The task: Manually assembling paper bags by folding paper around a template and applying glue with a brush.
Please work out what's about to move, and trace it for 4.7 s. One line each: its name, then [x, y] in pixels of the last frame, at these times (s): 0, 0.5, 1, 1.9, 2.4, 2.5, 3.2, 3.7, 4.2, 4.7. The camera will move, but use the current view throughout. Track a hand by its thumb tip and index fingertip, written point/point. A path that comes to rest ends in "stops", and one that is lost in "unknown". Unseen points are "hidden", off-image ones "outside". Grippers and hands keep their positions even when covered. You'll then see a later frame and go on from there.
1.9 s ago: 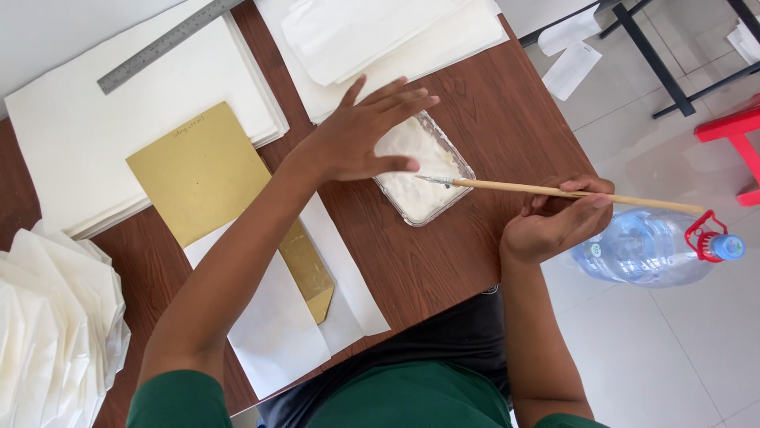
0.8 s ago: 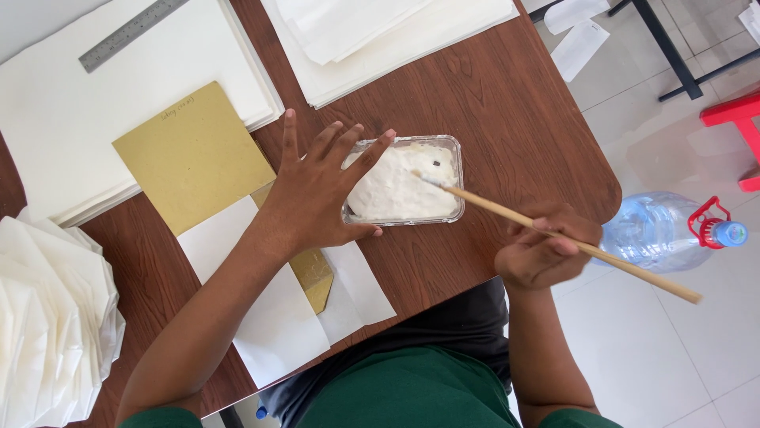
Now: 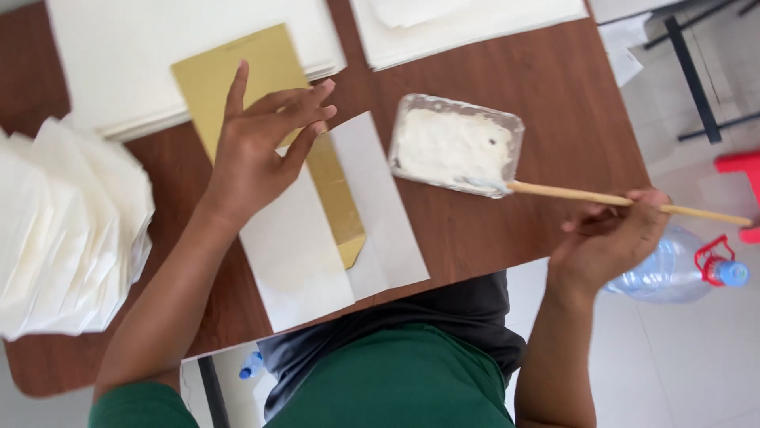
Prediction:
long wooden glue brush: [606, 200] [494, 203] [365, 124] [395, 212] [386, 204] [389, 213] [380, 132] [390, 203] [382, 132] [391, 193]
left hand: [319, 122]/[327, 86] [297, 229]/[282, 164] [318, 258]/[280, 153] stops
right hand: [654, 198]/[629, 203] [562, 197]/[531, 197] [378, 113]/[375, 113] [364, 214]/[387, 217] [383, 210]/[384, 198] [373, 220]/[387, 209] [363, 126]/[370, 141] [367, 200]/[381, 199] [373, 119]/[381, 135] [378, 193]/[385, 184]

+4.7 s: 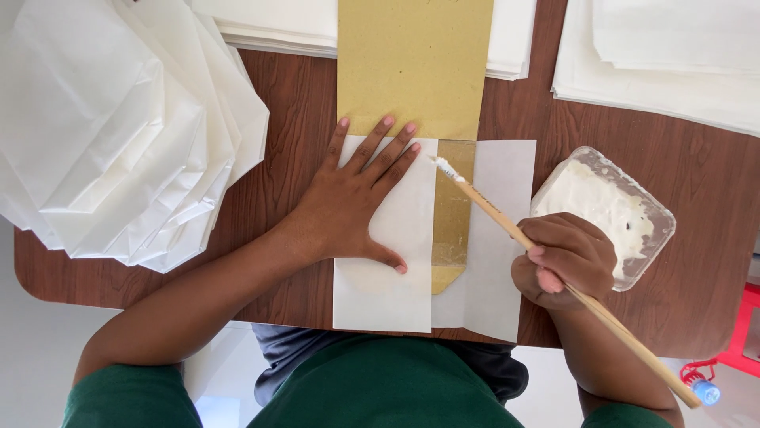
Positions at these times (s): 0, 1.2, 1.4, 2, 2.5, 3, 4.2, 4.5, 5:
long wooden glue brush: [558, 273] [547, 253] [568, 260] [599, 226] [580, 238] [559, 254] [598, 244] [599, 237] [711, 207]
left hand: [408, 277]/[419, 145] [406, 275]/[417, 143] [406, 275]/[416, 143] [407, 276]/[417, 143] [407, 276]/[417, 143] [406, 275]/[416, 143] [407, 275]/[417, 144] [407, 275]/[417, 144] [418, 244]/[418, 144]
right hand: [551, 271]/[543, 252] [533, 251]/[526, 233] [543, 251]/[532, 233] [577, 215]/[556, 217] [561, 225]/[540, 217] [540, 248]/[533, 227] [594, 234]/[573, 234] [575, 226]/[552, 229] outside

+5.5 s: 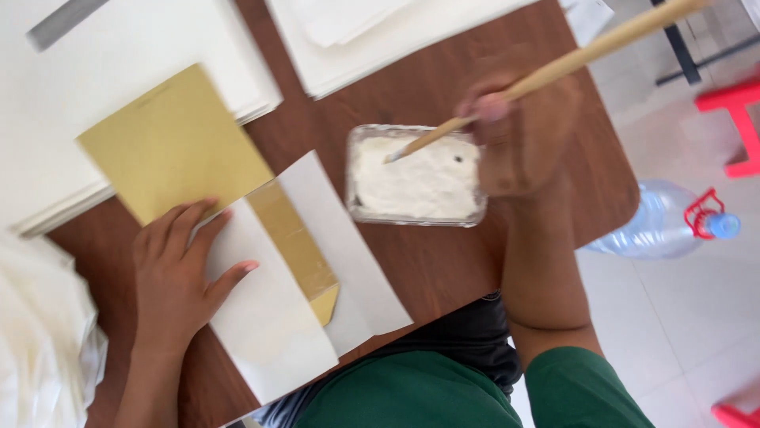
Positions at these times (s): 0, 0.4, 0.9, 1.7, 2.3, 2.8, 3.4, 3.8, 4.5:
long wooden glue brush: [540, 78] [538, 90] [518, 107] [386, 269] [343, 242] [375, 305] [349, 265] [347, 268] [376, 286]
left hand: [254, 259]/[224, 218] [255, 244]/[226, 218] [270, 288]/[228, 223] [289, 323]/[227, 215] stops
right hand: [499, 105]/[466, 115] [504, 120]/[481, 139] [541, 68]/[519, 97] [379, 282]/[386, 271] [333, 235]/[350, 236] [343, 317]/[372, 293] [340, 281]/[367, 260] [363, 266]/[340, 257] [355, 301]/[377, 285]

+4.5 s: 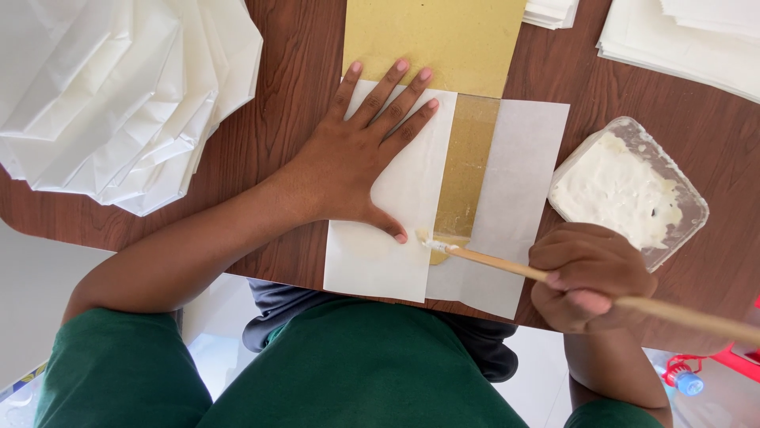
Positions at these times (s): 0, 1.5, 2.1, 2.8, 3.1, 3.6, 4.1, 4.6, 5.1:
long wooden glue brush: [594, 294] [568, 320] [590, 293] outside outside outside [695, 281] [574, 304] [582, 313]
left hand: [408, 246]/[437, 99] [406, 252]/[437, 100] [405, 250]/[437, 100] [425, 218]/[442, 101] [405, 242]/[440, 99] [404, 242]/[442, 95] [412, 245]/[439, 97] [408, 251]/[435, 95] [406, 255]/[435, 95]
right hand: [591, 300]/[561, 284] [566, 336]/[547, 306] [588, 299]/[550, 285] outside outside outside [752, 312]/[734, 291] [595, 324]/[569, 299] [580, 322]/[564, 301]

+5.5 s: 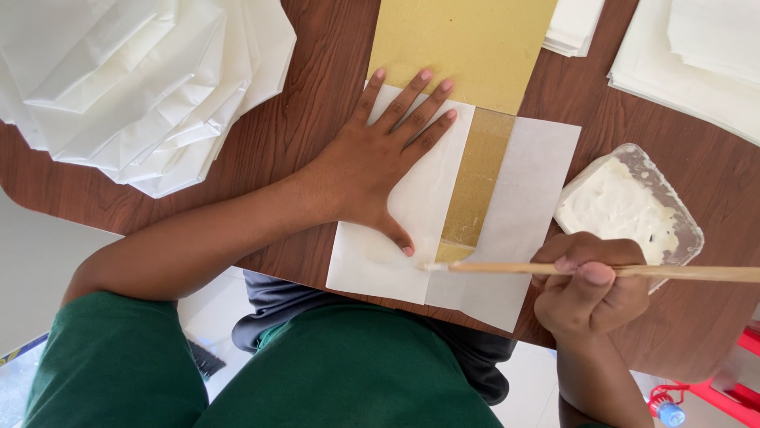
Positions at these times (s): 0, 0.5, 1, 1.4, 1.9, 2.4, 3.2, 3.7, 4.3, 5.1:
long wooden glue brush: [594, 270] [594, 349] [570, 335] [569, 352] [603, 342] [633, 304] [562, 284] [543, 271] [602, 273] outside
right hand: [601, 264]/[570, 266] [569, 343]/[545, 330] [624, 392]/[584, 345] [557, 355]/[534, 333] [558, 328]/[541, 321] [632, 304]/[597, 294] [544, 282]/[519, 285] [538, 266]/[508, 279] [628, 271]/[573, 272] outside

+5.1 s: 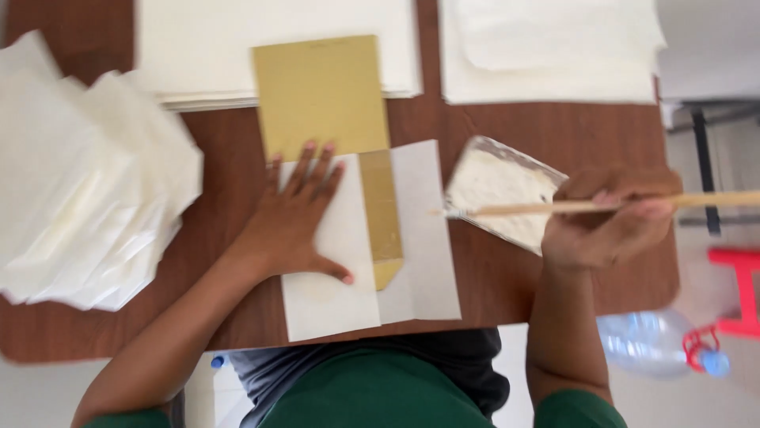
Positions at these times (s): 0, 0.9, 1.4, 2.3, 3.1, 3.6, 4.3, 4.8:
long wooden glue brush: [600, 206] [652, 185] [548, 229] [466, 281] [469, 308] [468, 276] [481, 281] [481, 315]
right hand: [651, 205]/[616, 199] [627, 180]/[586, 179] [640, 216]/[606, 233] [480, 271]/[471, 280] [473, 307]/[461, 304] [479, 268]/[465, 274] [512, 272]/[483, 279] [507, 324]/[489, 311]

